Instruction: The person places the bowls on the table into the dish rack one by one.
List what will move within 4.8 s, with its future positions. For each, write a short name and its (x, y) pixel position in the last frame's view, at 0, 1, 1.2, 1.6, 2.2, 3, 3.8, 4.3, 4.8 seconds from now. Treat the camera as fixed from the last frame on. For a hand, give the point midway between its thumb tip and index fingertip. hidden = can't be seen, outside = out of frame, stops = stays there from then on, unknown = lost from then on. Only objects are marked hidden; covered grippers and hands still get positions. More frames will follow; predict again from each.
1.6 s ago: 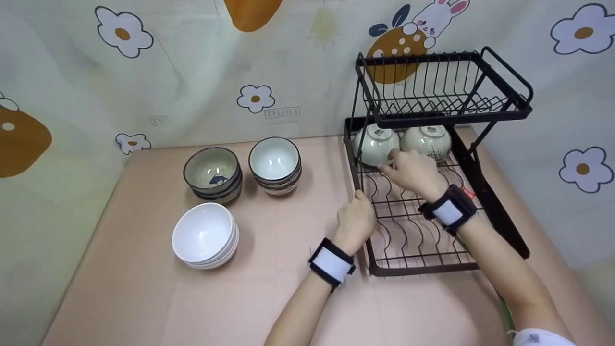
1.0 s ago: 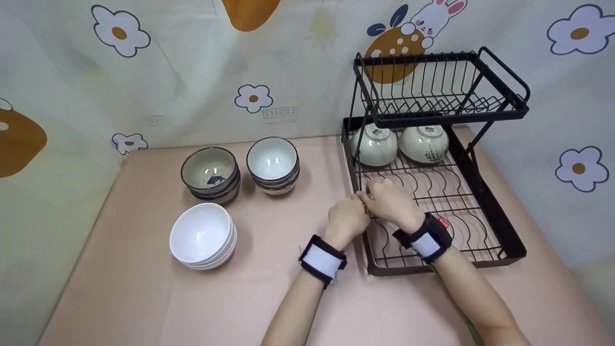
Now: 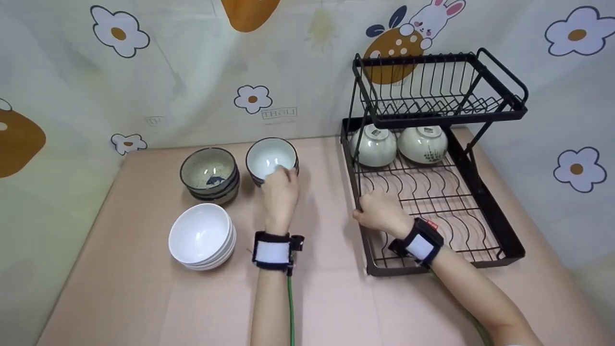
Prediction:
pale blue bowl with dark rim: (272, 159) (272, 160) (272, 160) (271, 159) (286, 154) (329, 168) (358, 170) (366, 172) (391, 167)
left hand: (289, 177) (256, 177) (256, 177) (254, 174) (261, 164) (303, 170) (332, 172) (331, 171) (265, 173)
right hand: (357, 218) (356, 219) (357, 218) (356, 218) (356, 217) (356, 179) (376, 170) (384, 168) (408, 164)

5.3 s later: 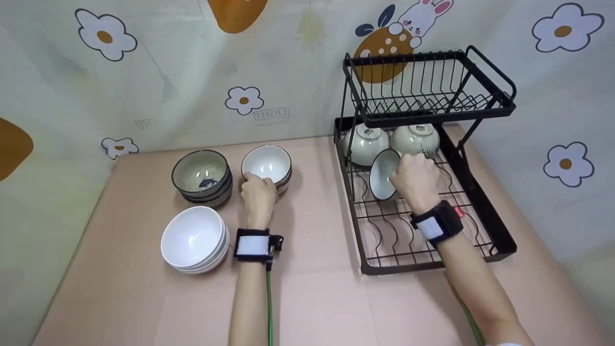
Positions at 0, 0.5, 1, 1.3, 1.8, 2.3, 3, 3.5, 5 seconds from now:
pale blue bowl with dark rim: (385, 174) (372, 172) (361, 173) (361, 174) (362, 174) (369, 176) stops
white floral bowl with dark rim: (266, 165) (266, 165) (266, 167) (266, 166) (266, 166) (265, 166) (288, 162) (330, 178) (374, 175)
left hand: (256, 182) (250, 179) (248, 180) (247, 180) (247, 180) (246, 179) (265, 170) (305, 177) (344, 178)
right hand: (402, 174) (384, 163) (372, 166) (373, 167) (367, 167) (348, 211) (343, 201) (351, 187) (395, 173)

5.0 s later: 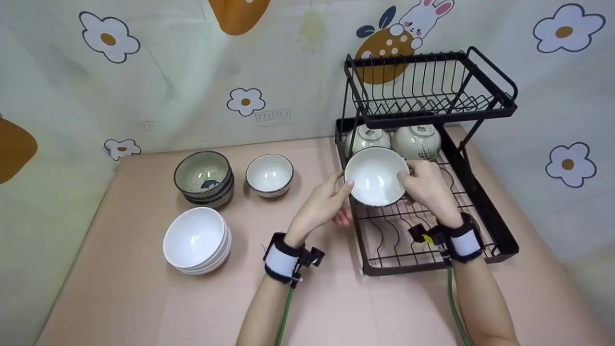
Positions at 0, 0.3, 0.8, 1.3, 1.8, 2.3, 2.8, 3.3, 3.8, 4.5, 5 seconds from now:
white floral bowl with dark rim: (376, 176) (393, 168) (416, 158) (423, 156) (422, 159) (418, 166) (400, 169) (387, 159) (386, 160) (387, 163) (394, 172)
left hand: (346, 179) (348, 190) (358, 219) stops
right hand: (397, 174) (414, 169) (437, 160) (446, 166) (446, 169) (440, 172) (416, 170) (397, 164) (394, 168) (386, 170) (362, 205)

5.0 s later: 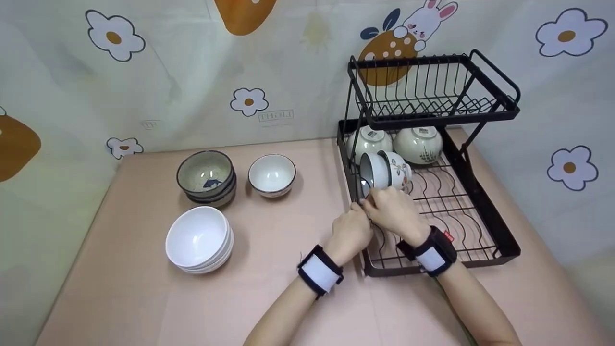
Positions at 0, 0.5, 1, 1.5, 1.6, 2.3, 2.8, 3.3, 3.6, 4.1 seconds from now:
white floral bowl with dark rim: (272, 175) (272, 175) (272, 175) (272, 175) (272, 175) (284, 177) (303, 173) (337, 185) (353, 192) (363, 195)
left hand: (357, 220) (352, 229) (268, 184) (253, 189) (252, 189) (260, 187) (278, 181) (312, 188) (326, 193) (336, 197)
right hand: (364, 206) (358, 221) (358, 227) (359, 228) (359, 228) (358, 226) (356, 209) (365, 195) (369, 194) (379, 191)

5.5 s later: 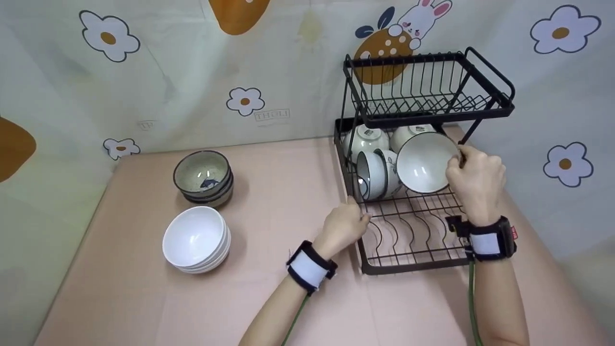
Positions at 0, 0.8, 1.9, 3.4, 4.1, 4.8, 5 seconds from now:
white floral bowl with dark rim: (428, 162) (442, 158) (405, 164) (400, 165) (409, 171) stops
left hand: (355, 207) (350, 212) (351, 212) (351, 213) (355, 219) (321, 213) (294, 203)
right hand: (453, 155) (466, 160) (416, 163) (403, 159) (371, 188) (354, 223) (355, 223)

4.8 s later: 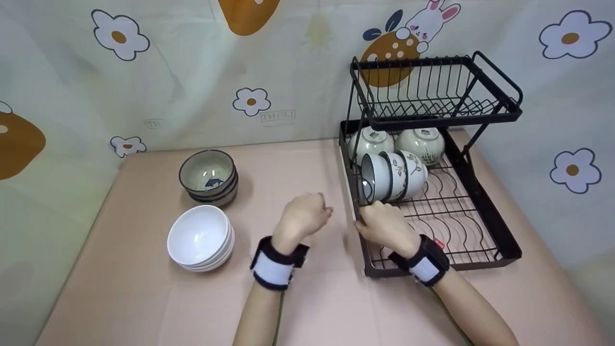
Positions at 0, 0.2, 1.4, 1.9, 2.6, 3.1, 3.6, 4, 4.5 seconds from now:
plain white bowl: (199, 235) (199, 235) (199, 234) (197, 231) (195, 226) (240, 203) (304, 201) (342, 205) (357, 197)
left hand: (325, 214) (298, 203) (167, 256) unknown
right hand: (358, 225) (359, 225) (359, 226) (360, 226) (359, 226) (353, 224) (352, 211) (357, 205) (377, 190)

